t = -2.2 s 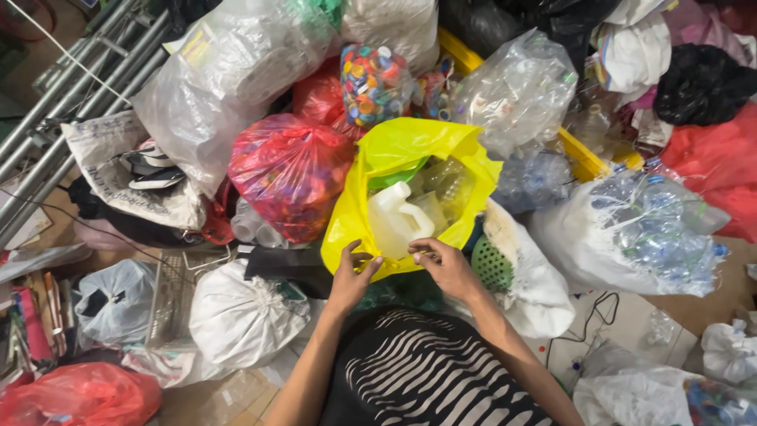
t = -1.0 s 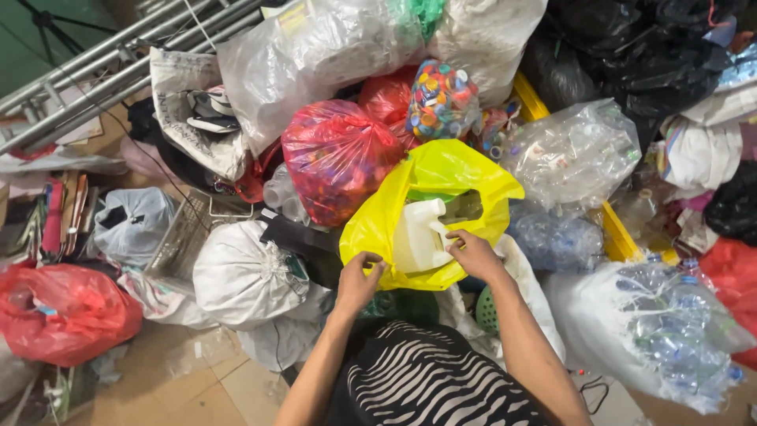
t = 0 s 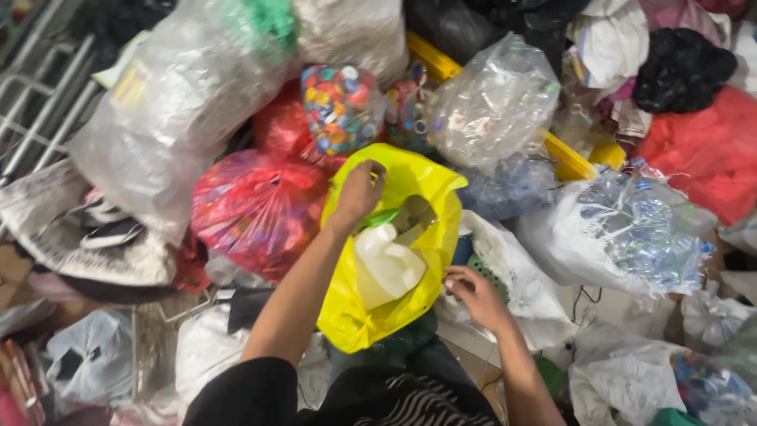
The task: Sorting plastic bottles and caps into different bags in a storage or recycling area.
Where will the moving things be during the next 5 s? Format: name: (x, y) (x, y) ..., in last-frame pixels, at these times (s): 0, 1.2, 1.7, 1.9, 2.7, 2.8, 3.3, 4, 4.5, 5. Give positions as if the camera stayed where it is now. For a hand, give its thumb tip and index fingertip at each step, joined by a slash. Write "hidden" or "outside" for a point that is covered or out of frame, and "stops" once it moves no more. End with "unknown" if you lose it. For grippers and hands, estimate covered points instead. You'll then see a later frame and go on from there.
small clear bag of colorful bottle caps: (343, 109) (330, 106) (353, 161) (375, 252) (378, 353) (391, 362) (434, 384) outside outside outside
left hand: (384, 179)/(380, 173) (341, 91)/(331, 88) (347, 192)/(343, 187) (360, 289)/(358, 277) (341, 387)/(316, 340) (362, 400)/(328, 343) outside outside outside outside
right hand: (450, 283)/(446, 272) (447, 303)/(438, 292) (443, 293)/(429, 280) (433, 281)/(415, 273) (427, 349)/(386, 335) (437, 353)/(396, 338) (487, 361)/(458, 347) outside outside outside

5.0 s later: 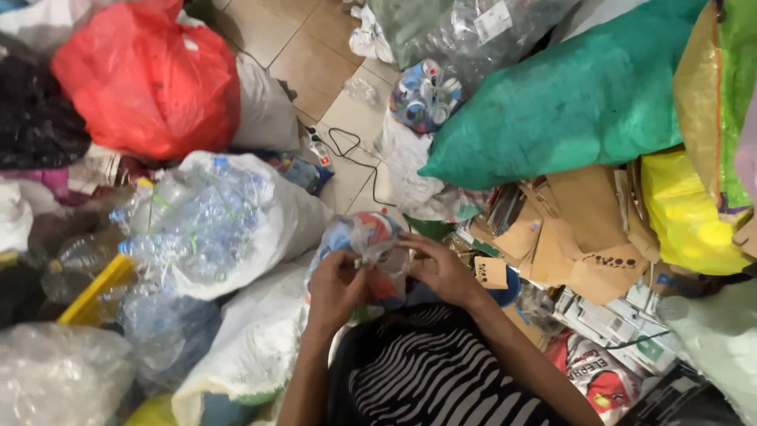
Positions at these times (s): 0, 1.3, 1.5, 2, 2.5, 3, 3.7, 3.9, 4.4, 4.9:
small clear bag of colorful bottle caps: (363, 260) outside outside outside (427, 1) (427, 1) hidden hidden hidden hidden
left hand: (367, 266)/(356, 263) outside outside outside outside (440, 58)/(437, 67) (516, 253)/(511, 255) (525, 257)/(518, 253) (546, 308)/(542, 306) (495, 306)/(494, 305)
right hand: (407, 270)/(399, 244) outside outside outside outside (434, 84)/(435, 89) (438, 335)/(439, 332) (471, 357)/(470, 354) (512, 393)/(510, 390) (457, 346)/(454, 344)

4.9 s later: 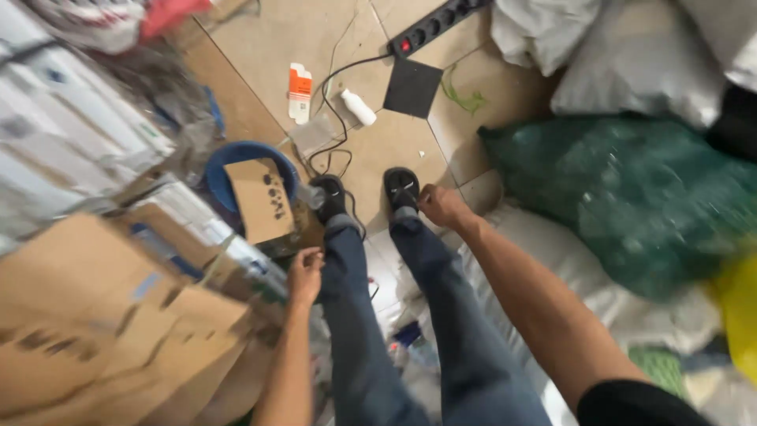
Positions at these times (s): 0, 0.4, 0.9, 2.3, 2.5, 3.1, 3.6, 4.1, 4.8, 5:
small white plastic bottle: (358, 108) (384, 79) (393, 147) outside outside hidden hidden hidden hidden hidden
clear plastic cup: (311, 195) (306, 167) (283, 206) (472, 239) (593, 230) outside outside outside stops
left hand: (318, 257)/(318, 253) (334, 178)/(324, 161) (314, 206)/(304, 196) outside outside unknown
right hand: (422, 203)/(423, 202) (374, 120)/(368, 91) (380, 168)/(378, 154) outside outside unknown

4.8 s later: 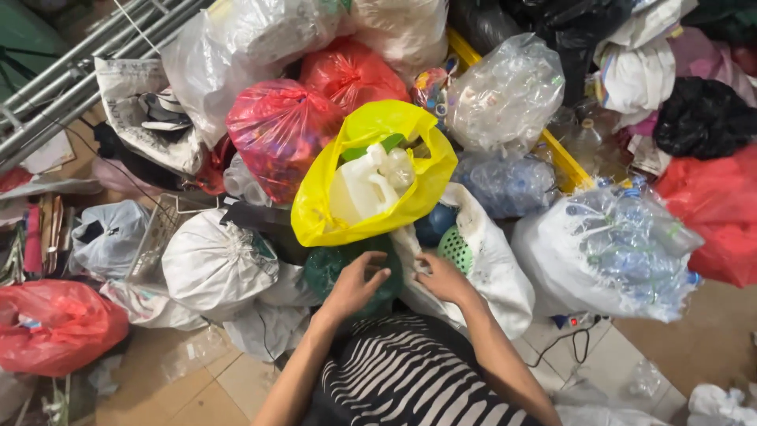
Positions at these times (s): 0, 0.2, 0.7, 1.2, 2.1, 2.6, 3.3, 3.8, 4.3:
yellow plastic bag of containers: (374, 174) (374, 174) (374, 174) (374, 174) (378, 170) (378, 181) (394, 150) (382, 153) (388, 161)
left hand: (388, 270)/(382, 252) (412, 275)/(406, 258) (436, 280)/(425, 268) (426, 260)/(417, 247) (321, 214)/(311, 202) (298, 215)/(296, 224) (327, 121)/(333, 133) (329, 158)/(327, 171) (323, 163)/(327, 173)
right hand: (415, 273)/(418, 254) (445, 277)/(459, 253) (457, 268)/(463, 243) (454, 273)/(452, 258) (310, 213)/(311, 197) (403, 129)/(439, 89) (465, 43)/(459, 46) (446, 130)/(445, 126) (401, 236)/(401, 232)

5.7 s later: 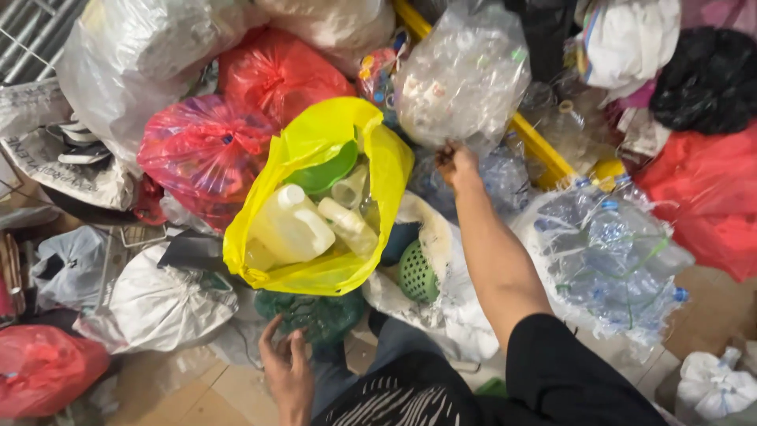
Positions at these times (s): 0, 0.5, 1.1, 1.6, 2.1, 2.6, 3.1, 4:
clear bag of transparent plastic bottles: (461, 78) (450, 96) (449, 84) (471, 195) (439, 317) (419, 343) outside outside
left hand: (298, 336)/(280, 322) (297, 332)/(282, 318) (290, 333)/(274, 320) (301, 327)/(292, 307) (372, 349)/(353, 299) (360, 378)/(335, 320) outside outside
right hand: (451, 138)/(449, 140) (444, 150)/(445, 149) (459, 116)/(465, 122) (522, 228)/(523, 234) (516, 313)/(506, 302) (497, 330)/(484, 311) outside outside

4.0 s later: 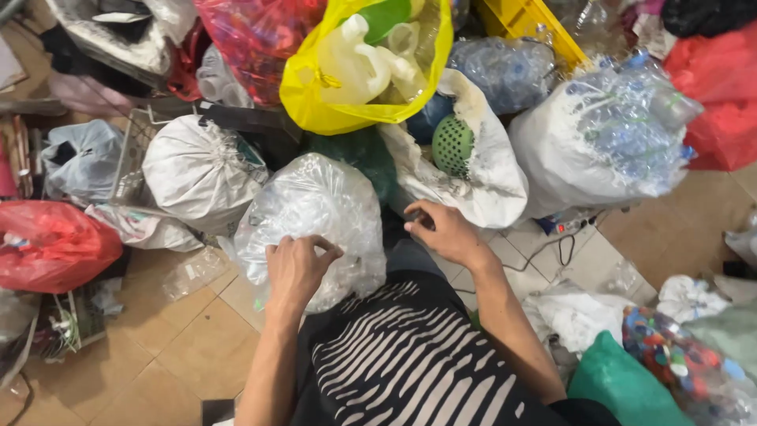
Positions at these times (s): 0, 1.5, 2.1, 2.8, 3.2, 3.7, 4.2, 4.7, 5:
clear bag of transparent plastic bottles: (310, 231) (326, 222) (315, 229) (222, 251) (265, 218) (195, 156) (178, 83) (188, 94) (185, 93)
left hand: (340, 254)/(331, 253) (270, 249)/(264, 255) (243, 242)/(257, 250) (195, 265)/(203, 258) (229, 226)/(242, 224) (171, 140)/(183, 147) (176, 61)/(180, 71) (192, 90)/(167, 83) (182, 90)/(160, 84)
right hand: (407, 227)/(408, 214) (396, 219)/(406, 186) (385, 222)/(388, 195) (394, 222)/(407, 187) (350, 226)/(348, 183) (373, 161)/(378, 125) (356, 169)/(375, 151) (361, 177)/(370, 168) (351, 167)/(358, 159)

